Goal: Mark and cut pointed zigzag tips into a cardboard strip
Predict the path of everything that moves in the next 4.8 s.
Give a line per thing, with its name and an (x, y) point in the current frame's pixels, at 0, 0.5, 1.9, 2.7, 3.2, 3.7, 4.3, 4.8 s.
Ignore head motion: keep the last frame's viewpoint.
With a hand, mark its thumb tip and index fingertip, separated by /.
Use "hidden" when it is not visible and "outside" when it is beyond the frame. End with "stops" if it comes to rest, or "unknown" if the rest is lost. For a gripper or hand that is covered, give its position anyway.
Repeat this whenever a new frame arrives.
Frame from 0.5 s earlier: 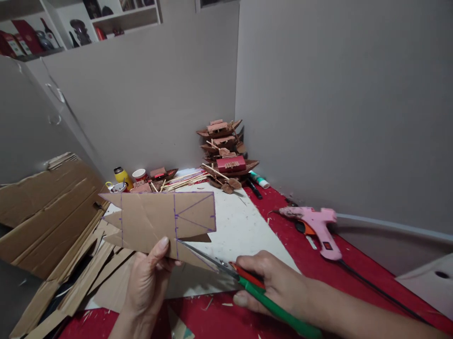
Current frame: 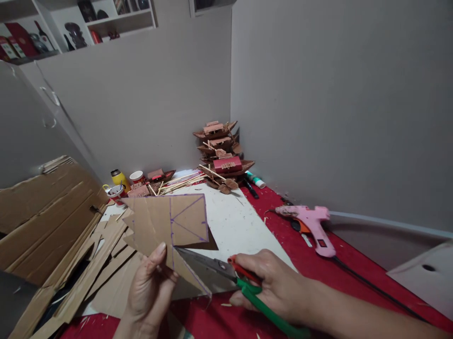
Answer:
cardboard strip with zigzag tips: (163, 229) (165, 230) (175, 223) (169, 234) (177, 243) (183, 274) (189, 278) (194, 295)
scissors with red and green handles: (236, 276) (232, 272) (226, 259) (223, 262) (224, 259) (225, 247) stops
left hand: (165, 245)/(160, 233) (168, 245)/(163, 239) (171, 248)/(172, 251) (167, 252)/(160, 240) (165, 252)/(159, 240) (165, 241)/(163, 234) (176, 243)/(171, 224) (183, 252)/(177, 238)
right hand: (231, 299)/(246, 288) (228, 301)/(243, 284) (223, 278)/(236, 270) (223, 278)/(233, 265) (223, 279)/(229, 253) (223, 266)/(233, 244) (224, 261)/(233, 240) (232, 254)/(236, 236)

